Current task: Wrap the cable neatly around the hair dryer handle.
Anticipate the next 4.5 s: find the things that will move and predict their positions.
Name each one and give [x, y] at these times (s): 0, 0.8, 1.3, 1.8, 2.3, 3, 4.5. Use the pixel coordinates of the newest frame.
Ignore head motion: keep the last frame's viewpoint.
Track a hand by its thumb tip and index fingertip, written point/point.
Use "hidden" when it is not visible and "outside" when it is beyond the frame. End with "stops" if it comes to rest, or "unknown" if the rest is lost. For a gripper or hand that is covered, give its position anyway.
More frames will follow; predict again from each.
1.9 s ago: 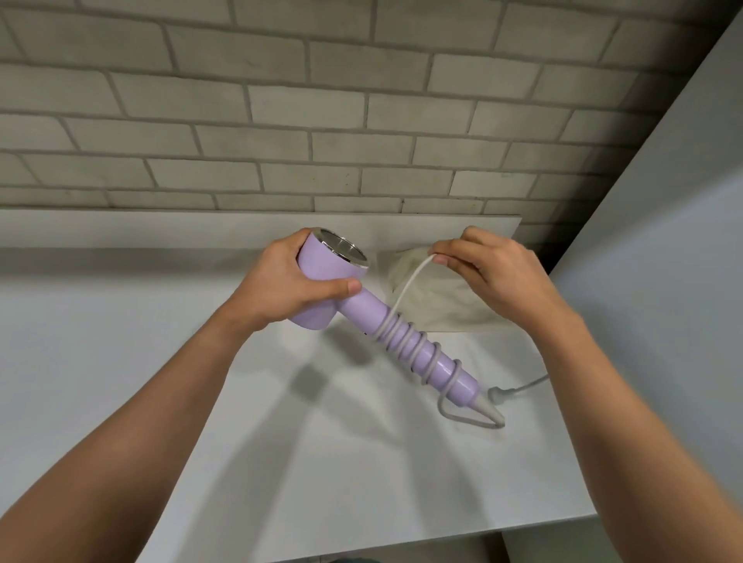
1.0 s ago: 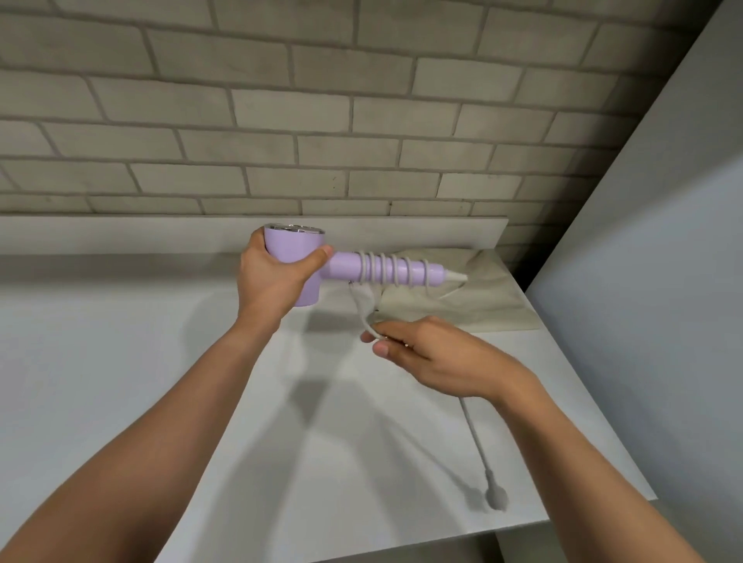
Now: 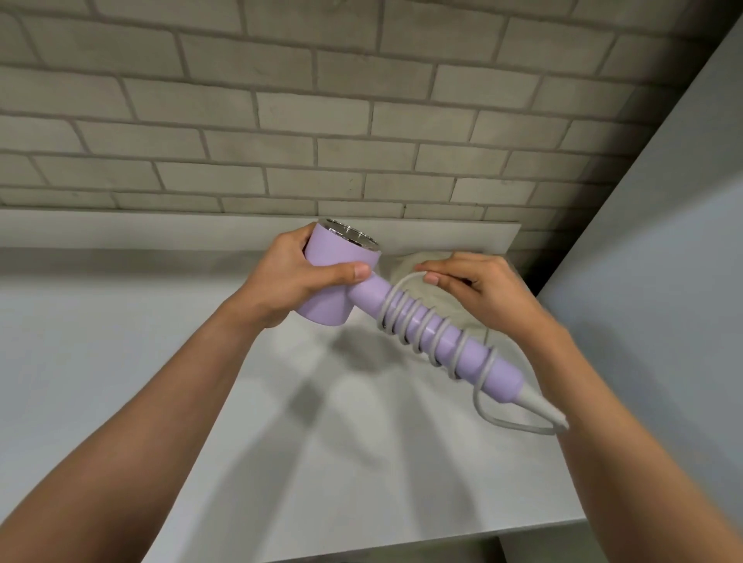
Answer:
lilac hair dryer with grey cord: [392, 308] [359, 280] [398, 316] [406, 267] [387, 311] [373, 307] [341, 353]
left hand: [364, 271]/[351, 249] [358, 265]/[314, 233] [379, 283]/[365, 247] [372, 241]/[349, 231] [381, 281]/[348, 258] [373, 277]/[347, 262] [332, 347]/[344, 347]
right hand: [428, 271]/[418, 261] [407, 301]/[400, 302] [438, 258]/[427, 253] [401, 321]/[384, 294] [394, 289]/[394, 286] [393, 282]/[382, 281] [339, 335]/[341, 357]

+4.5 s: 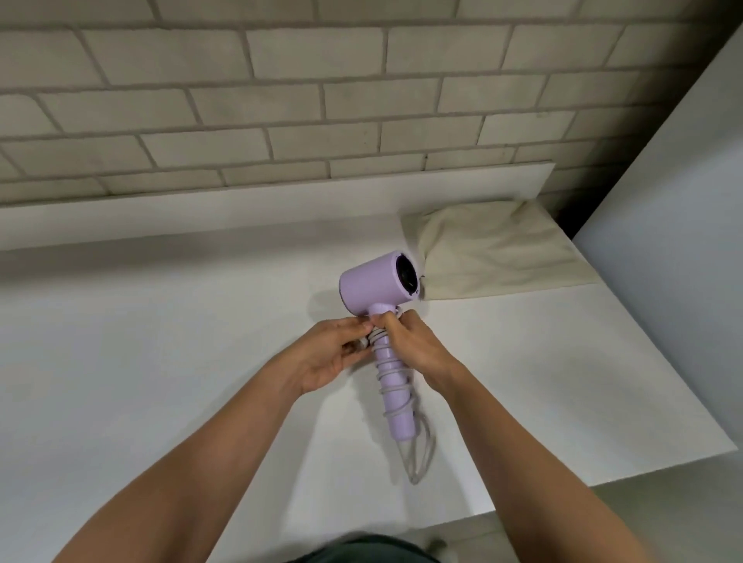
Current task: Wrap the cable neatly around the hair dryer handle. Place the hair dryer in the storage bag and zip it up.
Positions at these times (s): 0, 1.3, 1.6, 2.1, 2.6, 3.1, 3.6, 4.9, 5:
beige zippered storage bag: [499, 250] [499, 250] [499, 250] [514, 253] [525, 292] [535, 308] [560, 317] [535, 307] [535, 308]
left hand: [374, 326]/[386, 324] [361, 314]/[350, 315] [434, 269]/[437, 256] [453, 288]/[468, 282] [452, 324]/[443, 284] [464, 327]/[454, 301] [470, 333]/[473, 316] [427, 309]/[430, 316] [422, 306]/[424, 314]
right hand: [381, 312]/[384, 335] [509, 273]/[497, 263] [548, 288]/[526, 260] [560, 319]/[551, 288] [608, 349]/[613, 337] [583, 339]/[584, 340] [477, 323]/[481, 321] [656, 371]/[659, 382] [667, 370]/[669, 384]

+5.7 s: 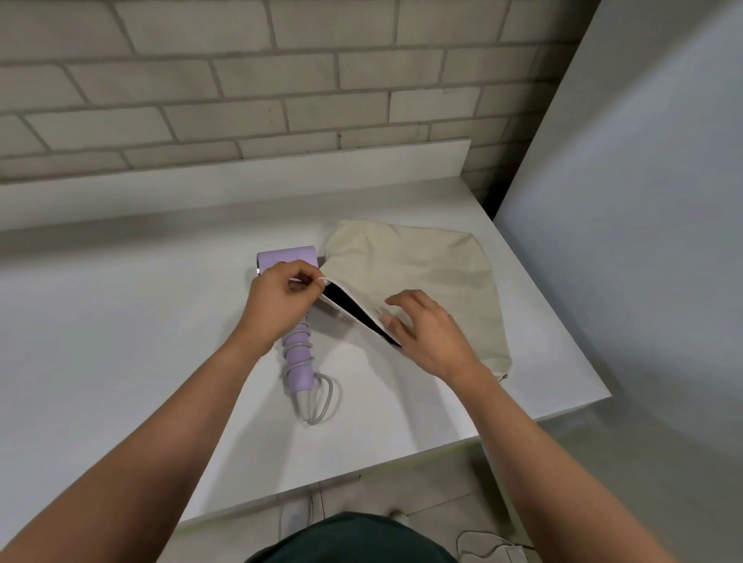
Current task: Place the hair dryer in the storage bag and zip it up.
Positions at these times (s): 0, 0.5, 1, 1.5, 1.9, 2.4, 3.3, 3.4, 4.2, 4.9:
lilac hair dryer with grey cord: [295, 323] [295, 323] [295, 323] [295, 323] [295, 327] [313, 341] [402, 297] [411, 294] [376, 303] [357, 306]
beige zippered storage bag: [420, 288] [411, 279] [398, 275] [402, 271] [391, 273] [382, 269] [369, 273] [370, 269] [381, 279] [380, 271]
left hand: [322, 280]/[322, 282] [312, 285]/[315, 282] [326, 282]/[325, 270] [321, 262]/[343, 239] [311, 257]/[340, 229] [302, 245]/[334, 215] [298, 289]/[324, 243] [298, 293]/[319, 245] [302, 345]/[314, 296] [297, 327]/[310, 272]
right hand: [391, 316]/[391, 306] [419, 323]/[428, 288] [472, 271]/[446, 292] [376, 291]/[388, 336] [261, 301]/[273, 292] [286, 328]/[301, 336] [397, 275]/[386, 298] [407, 267]/[393, 287] [400, 271]/[405, 279] [378, 324]/[363, 300]

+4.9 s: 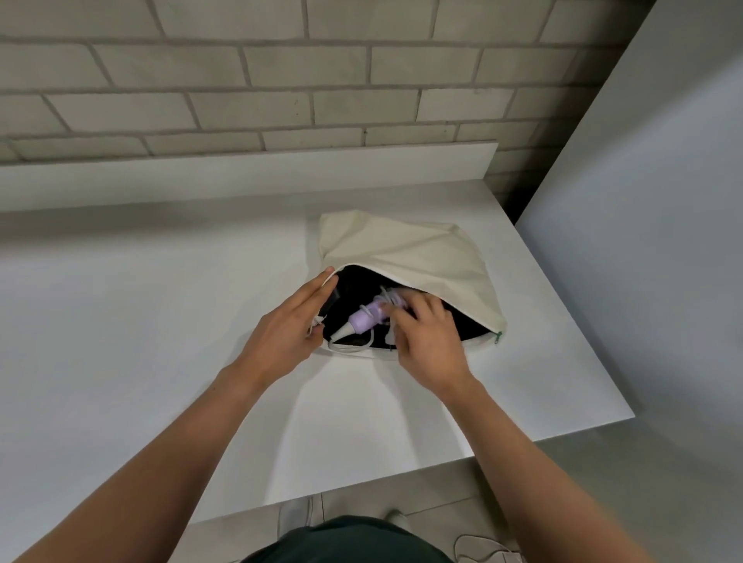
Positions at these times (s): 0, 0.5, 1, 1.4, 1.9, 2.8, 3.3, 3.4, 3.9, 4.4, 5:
beige zippered storage bag: [406, 276] [407, 281] [407, 279] [405, 280] [402, 284] [405, 286] [409, 299] [407, 301] [399, 298] [390, 309] [392, 304]
left hand: [317, 329]/[335, 274] [311, 351]/[337, 300] [316, 326]/[331, 281] [305, 317]/[309, 311] [306, 346]/[303, 341] [464, 338]/[465, 347] [391, 337]/[387, 345] [387, 339]/[383, 349] [349, 348]/[349, 358] [257, 339]/[253, 346] [275, 320]/[272, 324]
right hand: [400, 329]/[386, 304] [395, 310]/[391, 287] [408, 353]/[387, 336] [520, 372]/[490, 341] [500, 352]/[491, 344] [490, 338]/[482, 330] [512, 368]/[503, 359] [497, 369]/[486, 353] [412, 356]/[403, 347] [456, 382]/[436, 365] [500, 346]/[499, 333]

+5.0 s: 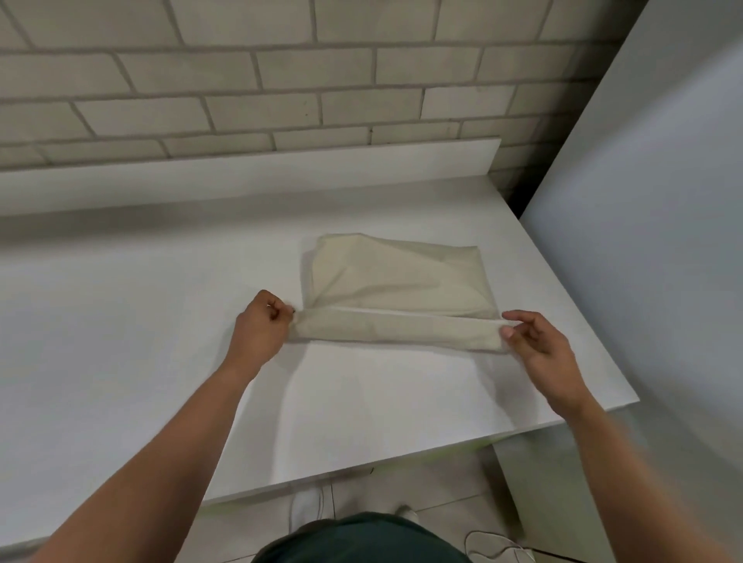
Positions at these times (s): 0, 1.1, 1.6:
beige zippered storage bag: [398, 293] [417, 264] [406, 217]
left hand: [287, 310]/[284, 313] [372, 279]/[367, 264] [371, 227]/[363, 223]
right hand: [504, 331]/[503, 319] [490, 271]/[493, 250] [471, 220]/[468, 203]

